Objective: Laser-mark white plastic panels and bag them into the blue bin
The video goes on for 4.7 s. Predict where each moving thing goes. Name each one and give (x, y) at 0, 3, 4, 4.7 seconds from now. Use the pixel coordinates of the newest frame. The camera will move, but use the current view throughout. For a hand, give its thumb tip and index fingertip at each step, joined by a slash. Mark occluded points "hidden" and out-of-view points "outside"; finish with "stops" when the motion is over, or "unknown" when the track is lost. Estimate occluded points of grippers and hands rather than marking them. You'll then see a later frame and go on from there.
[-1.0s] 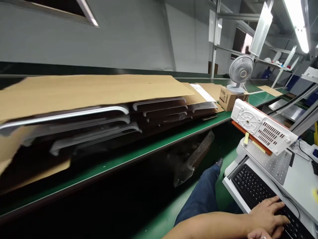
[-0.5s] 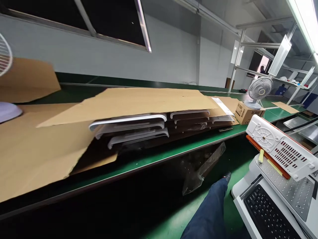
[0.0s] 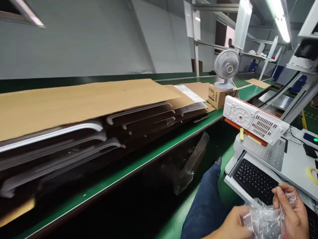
crumpled clear plastic bag: (266, 219) hidden (261, 205) (261, 205)
left hand: outside/(256, 227) (232, 174)/(232, 176) (241, 177)/(238, 184) (241, 178)/(238, 185)

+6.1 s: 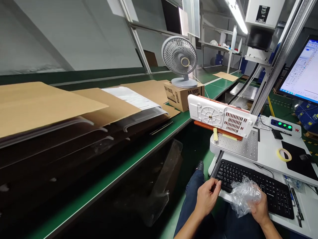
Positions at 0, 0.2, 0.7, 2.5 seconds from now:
crumpled clear plastic bag: (244, 196) (245, 193) (254, 165) (243, 132)
left hand: (219, 181)/(218, 189) (220, 181)/(217, 190) (206, 164)/(202, 174) (200, 112)/(192, 109)
right hand: (247, 198)/(248, 188) (246, 195)/(248, 186) (252, 166)/(256, 162) (244, 133)/(244, 130)

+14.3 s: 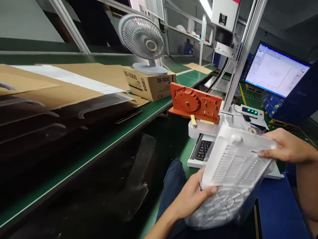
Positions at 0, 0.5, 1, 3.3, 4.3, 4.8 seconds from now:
white vented plastic panel: (234, 174) (233, 171) (218, 167) (215, 122) (194, 146) (202, 159)
clear plastic bag: (233, 178) (230, 178) (219, 182) (227, 159) (258, 158) hidden
left hand: (218, 186)/(217, 161) (218, 198)/(212, 177) (187, 192)/(178, 165) (205, 154)/(205, 156) (139, 160)/(120, 162) (131, 161)/(119, 174)
right hand: (257, 154)/(264, 155) (262, 153)/(270, 127) (233, 179)/(228, 169) (222, 150)/(231, 147) (261, 135)/(260, 135) unknown

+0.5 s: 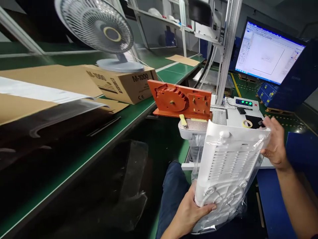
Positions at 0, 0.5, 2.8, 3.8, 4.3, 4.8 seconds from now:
white vented plastic panel: (229, 174) (211, 173) (201, 123) (179, 153) (195, 164) (212, 166)
clear plastic bag: (226, 183) (214, 191) (220, 163) (256, 155) hidden hidden
left hand: (215, 204)/(209, 180) (177, 208)/(163, 177) (197, 157)/(199, 158) (105, 183)/(82, 188) (98, 184)/(90, 198) (75, 196)/(47, 202)
right hand: (259, 153)/(267, 121) (229, 185)/(223, 172) (213, 155)/(223, 149) (258, 130)/(257, 129) unknown

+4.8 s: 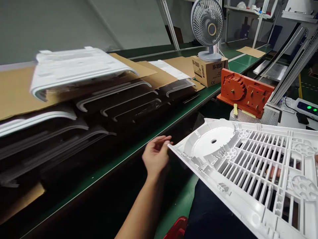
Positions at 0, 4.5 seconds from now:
white vented plastic panel: (251, 169) (247, 146)
left hand: (173, 140)/(164, 136) (200, 138)/(190, 133)

